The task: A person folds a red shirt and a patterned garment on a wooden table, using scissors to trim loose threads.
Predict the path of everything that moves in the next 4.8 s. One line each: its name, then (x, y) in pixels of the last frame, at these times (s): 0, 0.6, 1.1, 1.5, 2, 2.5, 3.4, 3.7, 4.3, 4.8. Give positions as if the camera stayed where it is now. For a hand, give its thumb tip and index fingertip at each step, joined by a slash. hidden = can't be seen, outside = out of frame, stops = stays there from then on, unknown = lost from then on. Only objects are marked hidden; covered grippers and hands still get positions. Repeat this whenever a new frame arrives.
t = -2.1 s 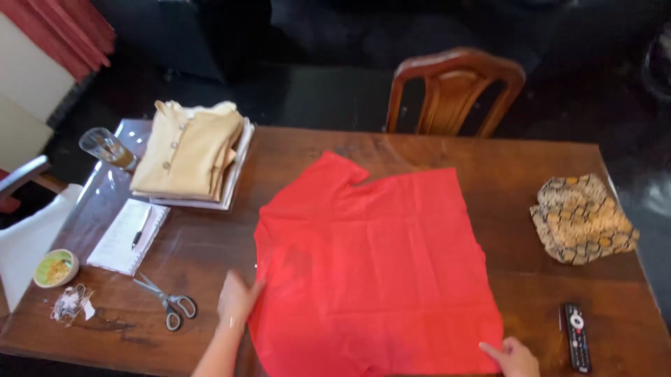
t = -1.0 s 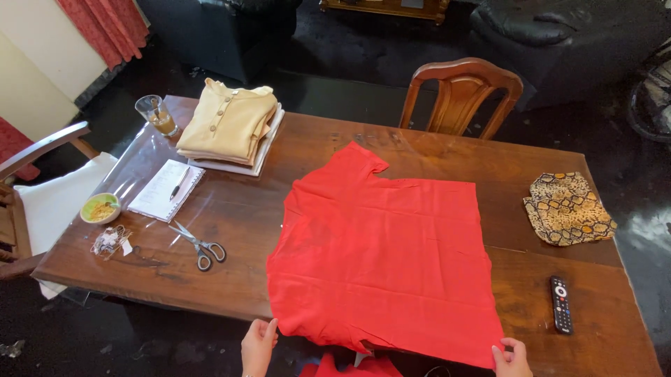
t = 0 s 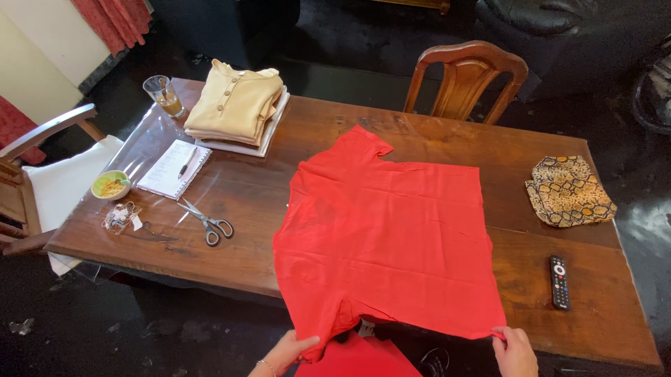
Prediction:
red short-sleeved shirt: (388, 243) (389, 238) (393, 214) (393, 211) (389, 217) (385, 222) (387, 222) (385, 225) (389, 229) (387, 236)
left hand: (320, 338)/(320, 336) (305, 326)/(305, 312) (301, 248)/(294, 245) (306, 223)/(308, 219) (320, 217)/(312, 199) (277, 260)/(267, 264) (286, 251)/(281, 250) (284, 261)/(282, 265) (274, 268)/(265, 276) (299, 266)/(301, 265)
right hand: (496, 337)/(493, 331) (505, 336)/(507, 337) (510, 260)/(514, 256) (483, 243)/(484, 241) (483, 247)/(485, 247) (488, 276)/(497, 276) (485, 282)/(502, 287) (484, 291)/(504, 294) (487, 304)/(506, 305) (433, 258)/(437, 252)

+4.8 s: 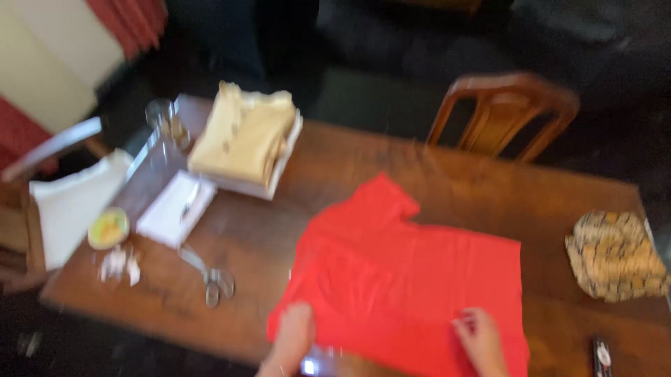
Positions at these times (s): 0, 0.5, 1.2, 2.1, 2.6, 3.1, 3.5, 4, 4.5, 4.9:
left hand: (306, 319)/(308, 317) (345, 320)/(347, 309) (346, 319)/(350, 291) (350, 319)/(349, 289) (348, 313)/(354, 285) (351, 301)/(353, 273) (360, 288)/(359, 260) (343, 227)/(343, 209) (372, 199)/(358, 188) (380, 192)/(381, 183)
right hand: (455, 321)/(460, 313) (345, 263)/(339, 244) (352, 256)/(357, 253) (366, 283)/(374, 260) (364, 304)/(363, 288) (367, 319)/(369, 300) (359, 327)/(359, 307) (432, 281)/(431, 273) (499, 263)/(494, 240) (500, 262)/(504, 259)

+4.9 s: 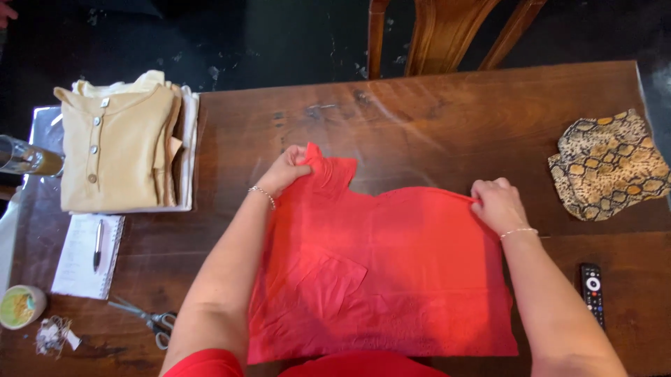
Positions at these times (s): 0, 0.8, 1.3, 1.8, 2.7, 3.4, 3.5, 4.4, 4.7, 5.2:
red short-sleeved shirt: (383, 270) (375, 299) (377, 294) (376, 297) (374, 301) (369, 304) (367, 305) (373, 306) stops
left hand: (314, 171)/(313, 157) (280, 328)/(283, 327) (270, 326)/(282, 316) (261, 235)/(249, 228) (257, 232)/(259, 227) (246, 235)/(256, 229) (251, 236)/(253, 228) (332, 270)/(327, 243) (282, 256)/(253, 234) (374, 316)/(373, 281)
right hand: (474, 204)/(479, 200) (508, 302)/(499, 292) (458, 302)/(451, 297) (316, 310)/(303, 281) (313, 372)/(300, 344) (312, 363)/(312, 361) (314, 348)/(315, 346) (325, 318)/(324, 285) (340, 335)/(335, 303) (423, 307)/(431, 279)

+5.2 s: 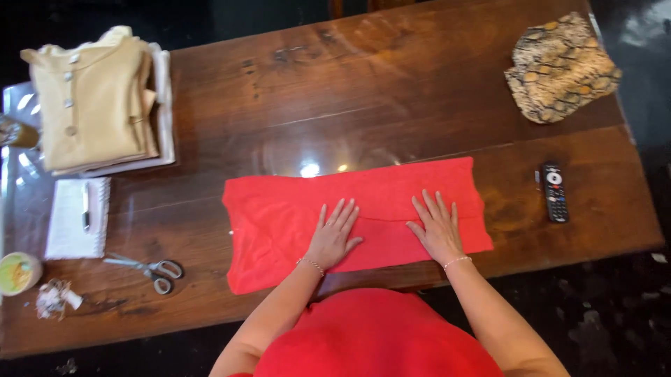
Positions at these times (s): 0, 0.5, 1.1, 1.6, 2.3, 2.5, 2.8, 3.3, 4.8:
red short-sleeved shirt: (359, 222) (349, 224) (346, 229) (300, 229) (290, 231) (289, 230) (289, 233) (303, 226) (332, 203)
left hand: (363, 238)/(359, 208) (413, 235)/(416, 203) (379, 201)/(383, 175) (275, 221)/(271, 202) (256, 236)/(244, 230) (251, 244)/(242, 226) (244, 236)/(232, 211) (265, 195)/(257, 190) (306, 239)/(292, 226)
right hand: (408, 225)/(412, 199) (449, 210)/(473, 201) (402, 209)/(403, 187) (342, 254)/(336, 231) (345, 235)/(358, 210) (337, 229)/(359, 222) (345, 220)/(362, 214) (276, 305)/(263, 276) (371, 236)/(384, 213)

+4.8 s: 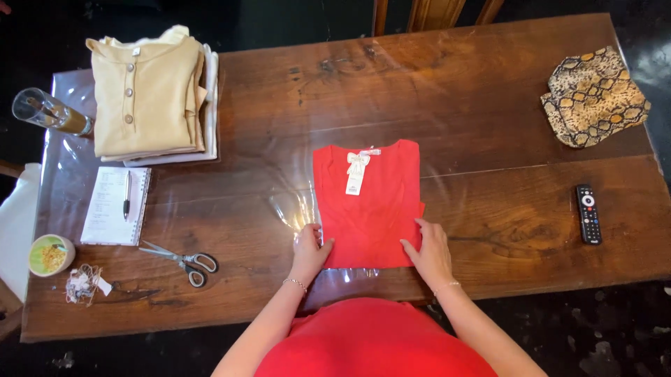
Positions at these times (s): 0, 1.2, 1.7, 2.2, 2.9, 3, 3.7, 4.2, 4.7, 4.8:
red short-sleeved shirt: (368, 207) (370, 222) (372, 221) (372, 222) (368, 225) (346, 214) (86, 67) (154, 94) (138, 86) (144, 91)
left hand: (334, 242)/(320, 228) (333, 205)/(343, 196) (331, 191)/(336, 171) (330, 231)/(319, 232) (339, 210)/(330, 196) (311, 208)/(310, 194) (7, 45)/outside (152, 103)/(133, 85) (152, 122)/(128, 96) (190, 137)/(176, 109)
right hand: (403, 243)/(417, 221) (350, 210)/(359, 197) (406, 228)/(412, 216) (410, 212)/(428, 201) (378, 198)/(387, 185) (368, 193)/(369, 181) (107, 40)/(121, 8) (193, 106)/(200, 70) (187, 179)/(174, 146) (216, 202)/(197, 174)

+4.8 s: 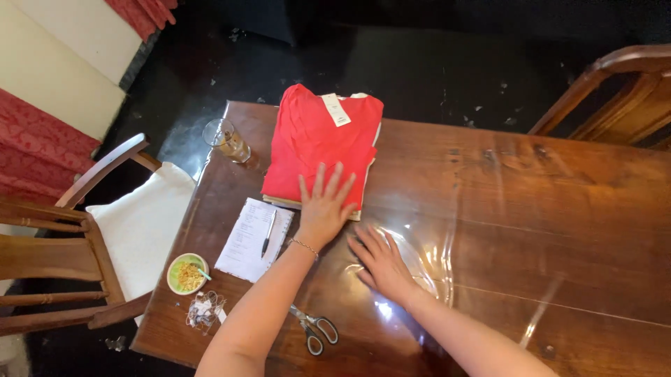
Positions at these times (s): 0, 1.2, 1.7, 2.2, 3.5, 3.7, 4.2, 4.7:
snakeskin-patterned garment: outside outside (663, 271) (595, 372) outside outside outside outside

